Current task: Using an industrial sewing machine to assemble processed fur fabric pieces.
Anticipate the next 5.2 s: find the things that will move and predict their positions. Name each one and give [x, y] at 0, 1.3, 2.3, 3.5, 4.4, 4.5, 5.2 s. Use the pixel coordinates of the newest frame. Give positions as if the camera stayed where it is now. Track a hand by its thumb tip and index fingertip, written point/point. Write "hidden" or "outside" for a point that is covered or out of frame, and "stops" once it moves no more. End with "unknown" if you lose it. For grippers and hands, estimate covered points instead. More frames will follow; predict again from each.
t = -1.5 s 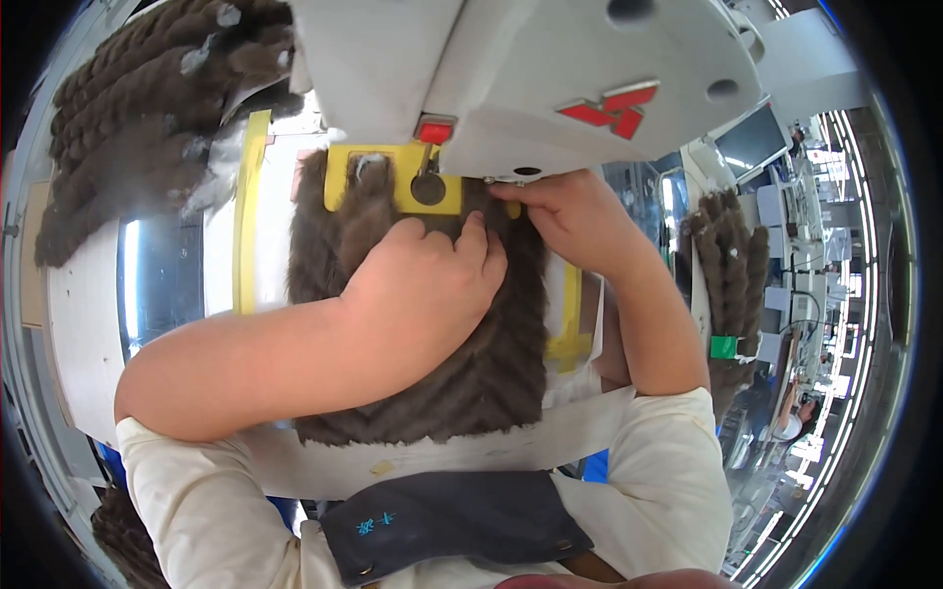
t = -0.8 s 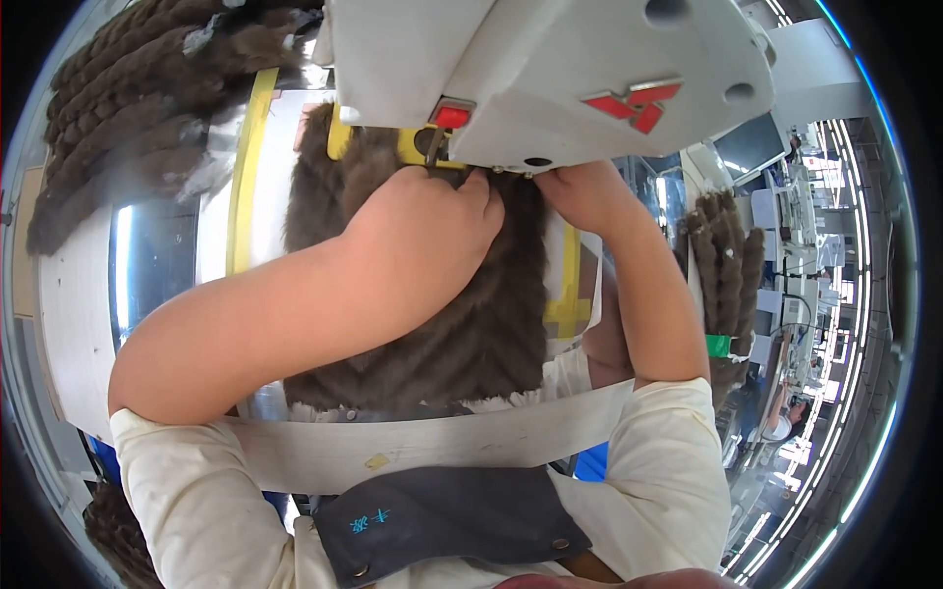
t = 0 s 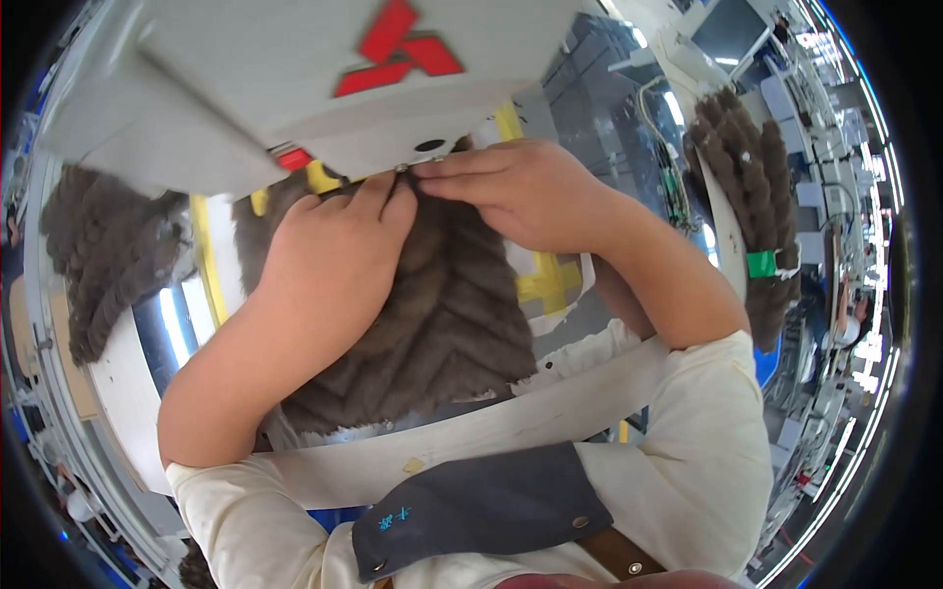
brown chevron fur panel with fur handle: [413, 309] [420, 330] [423, 313] [592, 316] [782, 348] [776, 326] [730, 357]
left hand: [362, 244]/[393, 189] [379, 281]/[411, 222] [397, 293]/[403, 249] [493, 414]/[511, 389] [457, 336]/[477, 300] [450, 337]/[470, 301] [485, 355]/[502, 317]
right hand: [481, 193]/[435, 180] [477, 228]/[447, 217] [471, 218]/[452, 213] [702, 320]/[704, 283] [810, 348]/[814, 337] [802, 334]/[801, 327] [756, 289]/[773, 271]

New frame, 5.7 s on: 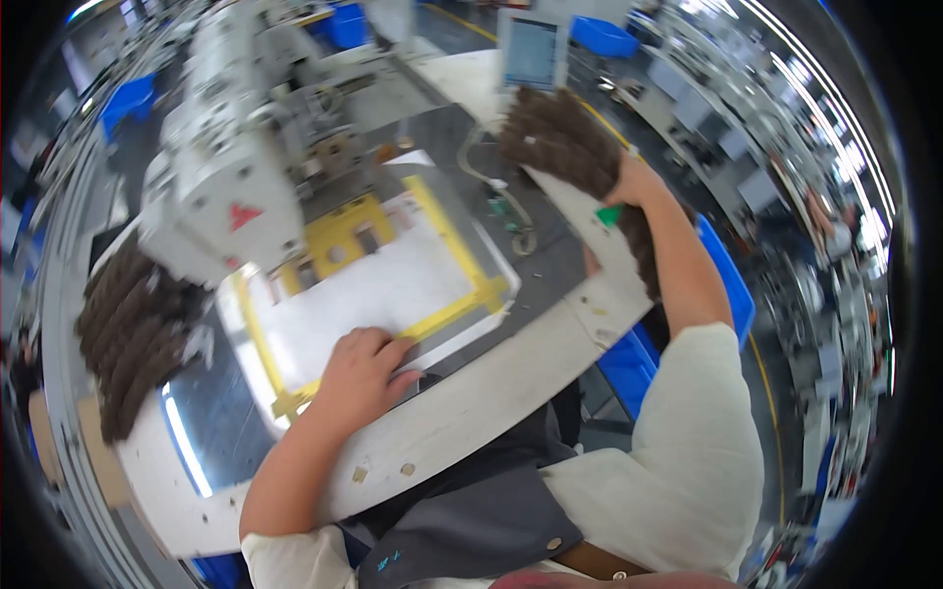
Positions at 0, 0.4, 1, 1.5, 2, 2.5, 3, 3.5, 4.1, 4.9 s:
tied bundle of fur strips with green tag: [589, 165] [629, 142] [194, 73] [65, 453] [146, 434] stops
left hand: [414, 377]/[408, 347] [427, 363]/[419, 334] [122, 482]/[94, 303] unknown
right hand: [608, 204]/[618, 150] [662, 163]/[663, 127] [137, 70]/[136, 1] unknown

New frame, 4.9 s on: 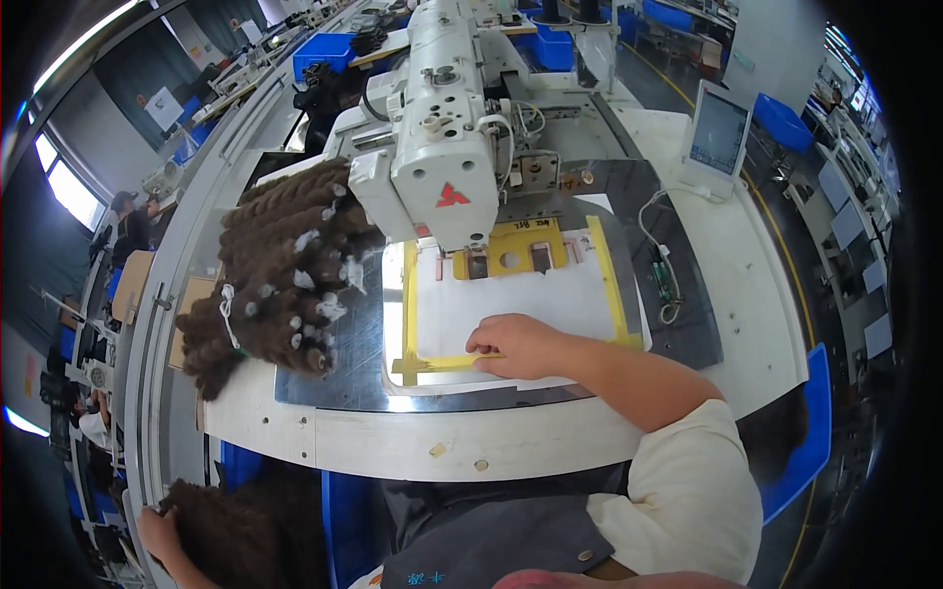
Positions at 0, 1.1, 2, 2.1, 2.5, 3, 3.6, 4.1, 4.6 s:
brown chevron fur panel with black straps: [221, 533] [546, 370] [517, 411] [517, 419] [517, 421] [514, 419] [525, 388] [522, 375] [525, 388]
left hand: [168, 511]/[153, 519] [457, 362]/[429, 305] [436, 388]/[454, 330] [449, 375]/[453, 349] [460, 287]/[456, 274] [441, 273]/[429, 250] [437, 248]/[432, 251] [441, 303]/[437, 288] [458, 337]/[475, 301]
right hand: [479, 365]/[475, 353] [640, 360]/[643, 321] [595, 387]/[582, 293] [570, 373]/[560, 321] [553, 285]/[556, 284] [547, 284]/[557, 296] [590, 257]/[603, 269] [597, 289]/[607, 264] [584, 338]/[588, 302]

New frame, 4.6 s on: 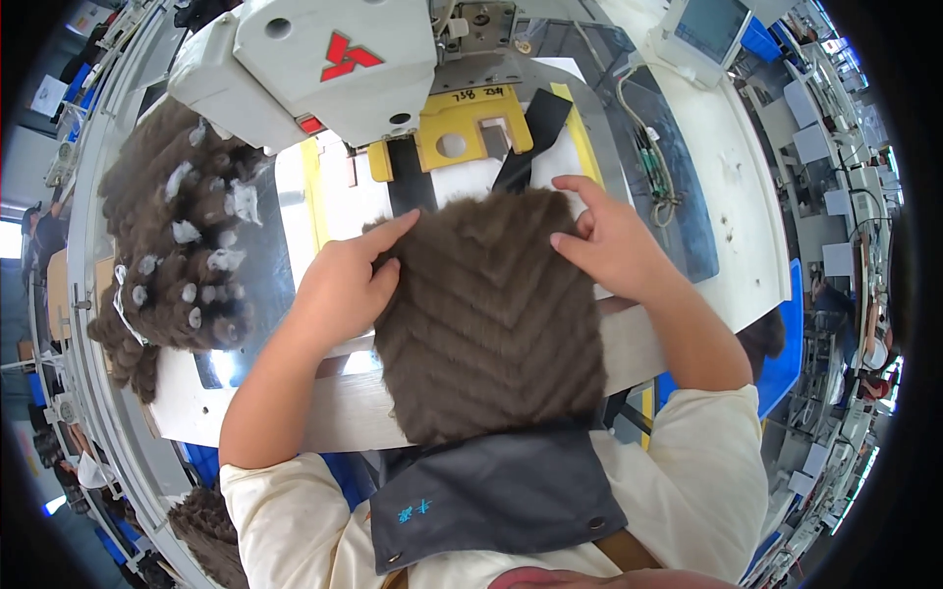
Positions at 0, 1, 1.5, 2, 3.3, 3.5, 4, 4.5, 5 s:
brown chevron fur panel with black straps: [491, 317] [500, 289] [499, 289] [478, 288] [474, 269] [477, 268] [483, 260] stops
left hand: [392, 260]/[407, 207] [395, 230]/[412, 184] [397, 228]/[413, 187] [383, 228]/[391, 197] [359, 209]/[358, 186] [357, 200]/[357, 178] [356, 202]/[353, 177] [354, 203]/[348, 212] [354, 203]/[351, 208]
right hand: [561, 246]/[560, 195] [548, 163]/[563, 154] [545, 101]/[550, 102] [571, 143]/[575, 113] [535, 179]/[539, 149] [540, 179]/[539, 155] [552, 175]/[550, 166] [545, 167]/[535, 132] [540, 178]/[530, 143]

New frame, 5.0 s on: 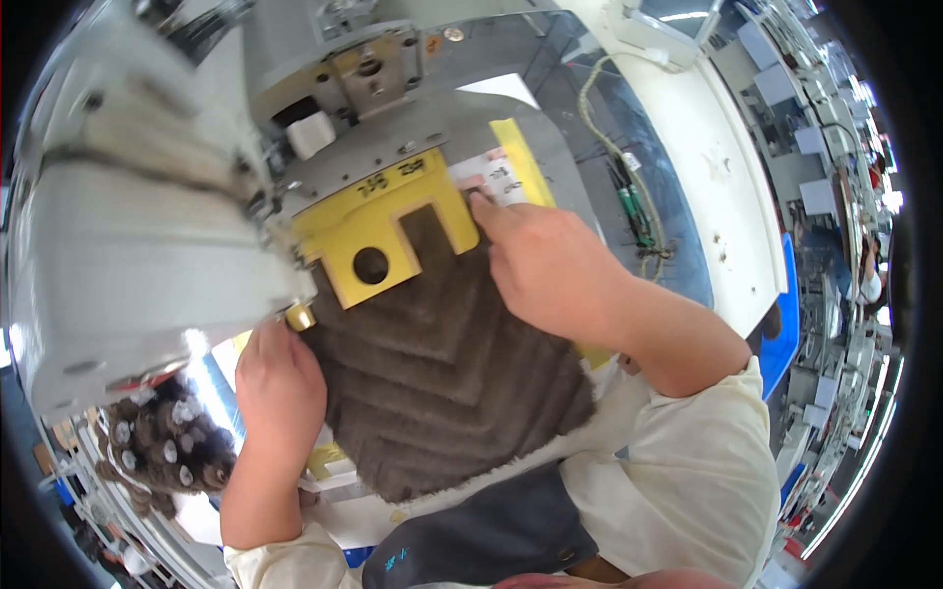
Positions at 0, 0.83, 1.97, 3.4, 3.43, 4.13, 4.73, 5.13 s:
brown chevron fur panel with black straps: [449, 365] [451, 359] [438, 329] [441, 435] stops
long brown fur strip: hidden hidden [145, 453] [254, 386] [259, 384] [435, 365] [450, 419] [444, 421]
left hand: [290, 333]/[288, 340] [306, 318]/[297, 292] [123, 425]/[116, 413] [377, 363]/[370, 335] [383, 365]/[375, 326] [386, 395]/[370, 373] [383, 459]/[338, 433] [407, 497]/[348, 470]
right hand: [497, 256]/[479, 207] [509, 233]/[488, 196] [504, 214]/[485, 170] [445, 425]/[449, 387] [442, 424]/[444, 387] [482, 374]/[471, 340] [489, 420]/[479, 379] [475, 413]/[459, 391]

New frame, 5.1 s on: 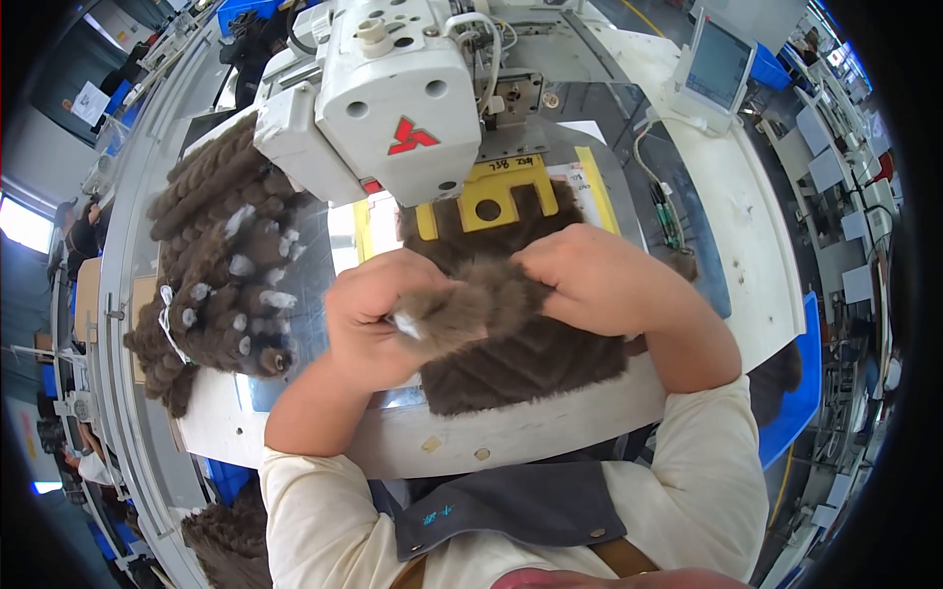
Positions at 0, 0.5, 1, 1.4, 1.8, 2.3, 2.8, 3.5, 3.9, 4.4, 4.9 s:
long brown fur strip: [523, 287] [542, 282] [572, 287] [565, 286] [555, 276] [539, 288] [543, 311] [527, 301] [512, 293] [499, 338] [495, 339]
left hand: [480, 343]/[453, 291] [462, 319]/[485, 283] [478, 315]/[490, 293] [470, 317]/[483, 300] [453, 301]/[459, 285] [459, 315]/[447, 275] [461, 349]/[442, 309] [481, 319]/[473, 281] [502, 308]/[502, 286] [491, 282]/[485, 254] [434, 287]/[455, 240]
right hand: [540, 304]/[532, 286] [526, 296]/[509, 266] [526, 321]/[525, 305] [522, 303]/[534, 295] [504, 306]/[499, 263] [518, 308]/[509, 277] [516, 347]/[533, 324] [504, 316]/[501, 293] [504, 305]/[498, 272] [484, 224]/[498, 223] [455, 222]/[469, 204]

